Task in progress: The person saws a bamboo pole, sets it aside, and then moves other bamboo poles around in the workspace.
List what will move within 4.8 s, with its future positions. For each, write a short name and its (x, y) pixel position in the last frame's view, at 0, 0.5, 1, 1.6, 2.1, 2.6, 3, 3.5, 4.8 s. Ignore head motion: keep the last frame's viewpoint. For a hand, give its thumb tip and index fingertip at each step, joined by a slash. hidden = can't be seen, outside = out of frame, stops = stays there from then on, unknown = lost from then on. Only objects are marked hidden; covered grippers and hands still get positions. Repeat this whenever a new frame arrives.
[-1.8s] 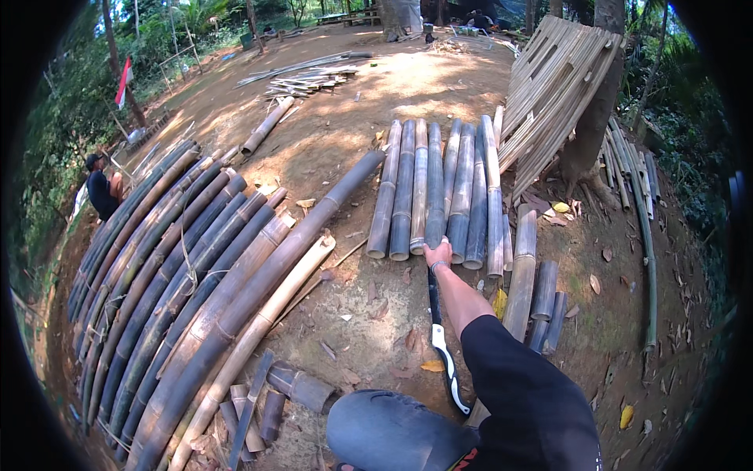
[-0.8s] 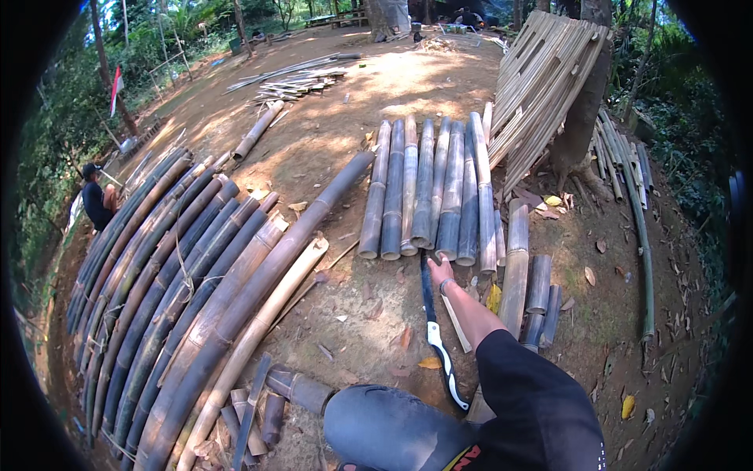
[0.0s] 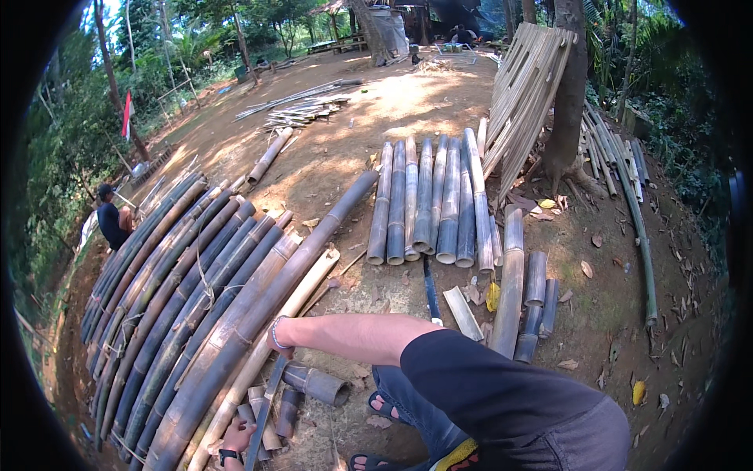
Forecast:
left hand: (254, 426)/(243, 420) (245, 450)/(241, 449) (245, 450)/(242, 450) (245, 450)/(242, 450) (246, 451)/(244, 451) (244, 451)/(241, 450) (240, 450)/(240, 450) (248, 451)/(243, 450) (215, 446)/(208, 447)
right hand: (292, 358)/(285, 344) (315, 330)/(314, 321) (310, 329)/(307, 318) (315, 324)/(317, 320) (322, 326)/(328, 323) (322, 326)/(326, 321) (318, 327)/(322, 321) (316, 325)/(317, 318) (292, 351)/(285, 339)

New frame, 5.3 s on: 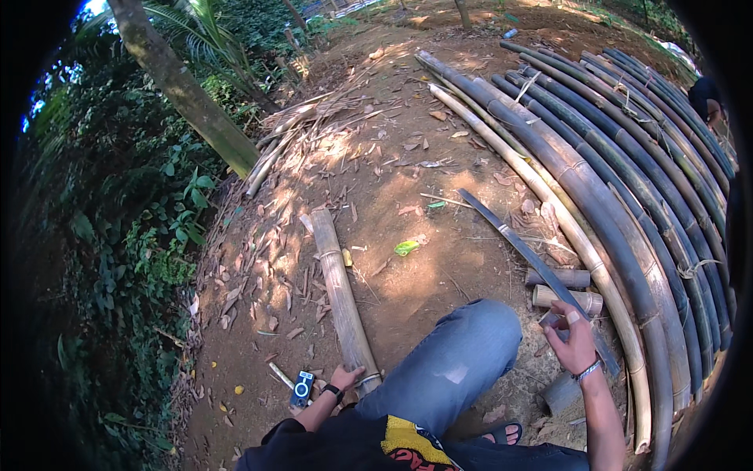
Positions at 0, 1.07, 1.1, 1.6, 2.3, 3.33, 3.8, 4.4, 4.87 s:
left hand: (365, 369)/(343, 364) (331, 342)/(320, 344) (329, 337)/(319, 340) (521, 257)/(504, 263) (681, 413)/(662, 416) unknown
right hand: (549, 332)/(557, 303) outside outside unknown

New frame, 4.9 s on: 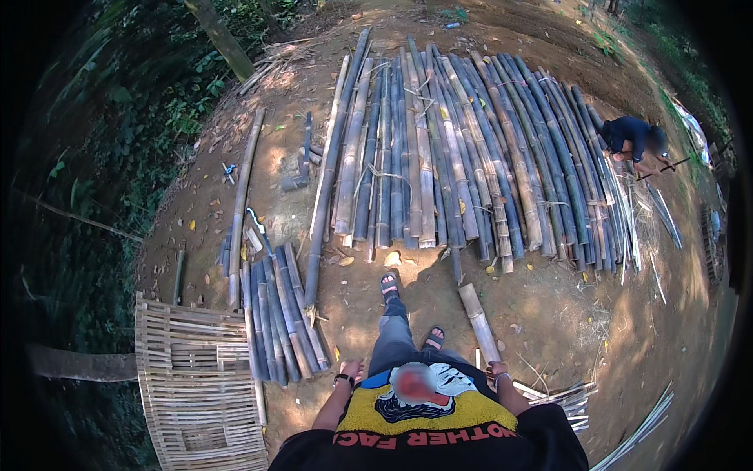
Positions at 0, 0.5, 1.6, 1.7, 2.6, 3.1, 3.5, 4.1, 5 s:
left hand: (362, 358)/(362, 361) (356, 362)/(357, 358) (321, 273)/(318, 277) (323, 275)/(320, 279) (320, 275)/(319, 280) (327, 263)/(325, 269) (326, 263)/(324, 269) (327, 275)/(324, 274) (364, 246)/(348, 242)
right hand: (489, 362)/(489, 362) (478, 330)/(479, 330) (438, 336)/(438, 339) (435, 342)/(435, 345) (436, 313)/(437, 316) (433, 320)/(432, 325) (429, 319)/(432, 323) (405, 275)/(402, 275) (386, 270)/(384, 269)

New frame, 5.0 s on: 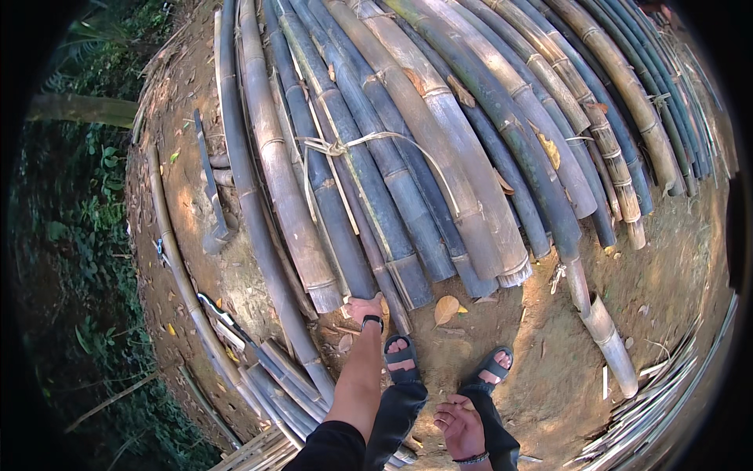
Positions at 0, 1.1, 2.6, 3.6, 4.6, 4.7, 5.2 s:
long dark bamboo pole: (312, 159) (293, 145) hidden hidden hidden hidden hidden
left hand: (380, 294)/(351, 300) (374, 299)/(354, 306) outside unknown
right hand: (460, 407)/(452, 398) (456, 404)/(449, 396) (560, 467)/(559, 458) outside (198, 451)/(234, 439) (208, 441)/(234, 435) (207, 470)/(224, 461)

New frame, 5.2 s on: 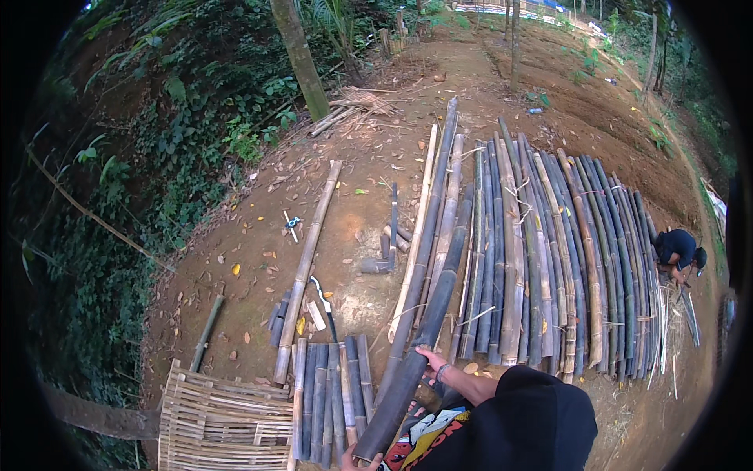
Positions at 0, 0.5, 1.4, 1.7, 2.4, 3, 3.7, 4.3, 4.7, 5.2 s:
long dark bamboo pole: (444, 288) (433, 281) (394, 260) (390, 253) (378, 231) (422, 230) (413, 213) (381, 235) (334, 218) (326, 227)
left hand: (372, 458)/(358, 447) (377, 464)/(358, 454) (374, 409)/(349, 405) (371, 431)/(357, 430) (360, 334)/(341, 332) (327, 445)/(334, 452) (298, 317)/(301, 323) (332, 189)/(329, 192) (356, 187)/(353, 193) (344, 187)/(343, 191)
right hand: (417, 348)/(414, 352) (407, 358)/(415, 356) (386, 306)/(383, 311) (376, 329)/(383, 325) (381, 288)/(376, 297) (451, 306)/(469, 305) (437, 335)/(461, 329) (344, 328)/(369, 332) (272, 288)/(290, 287) (267, 292)/(285, 295)

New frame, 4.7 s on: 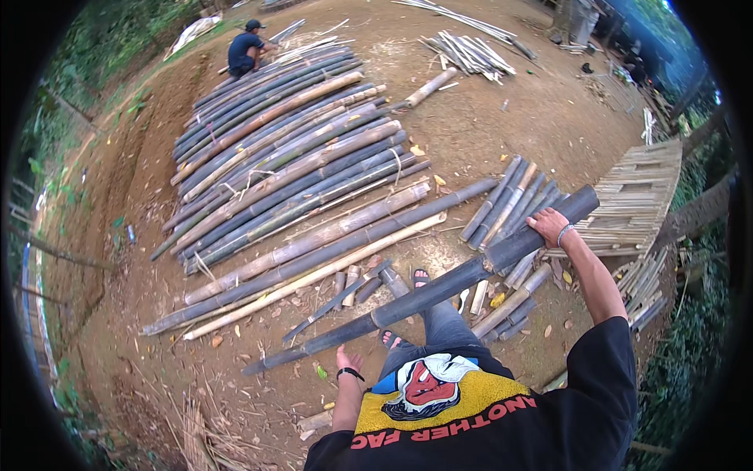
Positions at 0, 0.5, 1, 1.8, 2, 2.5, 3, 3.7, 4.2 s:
long dark bamboo pole: (418, 300) (432, 304) (432, 280) (379, 297) (369, 291) (372, 293) (404, 272) (396, 285) (388, 290)
left hand: (341, 344)/(345, 353) (349, 363)/(350, 369) (394, 325)/(388, 318) (402, 310)/(392, 300) (367, 312)/(354, 309) (358, 317)/(345, 306) (352, 324)/(337, 315) (365, 317)/(350, 311) (358, 320)/(347, 310)
right hand: (545, 239)/(529, 220) (546, 257)/(531, 238) (511, 232)/(502, 223) (494, 223)/(485, 215) (496, 217)/(487, 209) (478, 230)/(475, 214) (404, 279)/(390, 272) (446, 262)/(431, 252) (448, 257)/(436, 249)

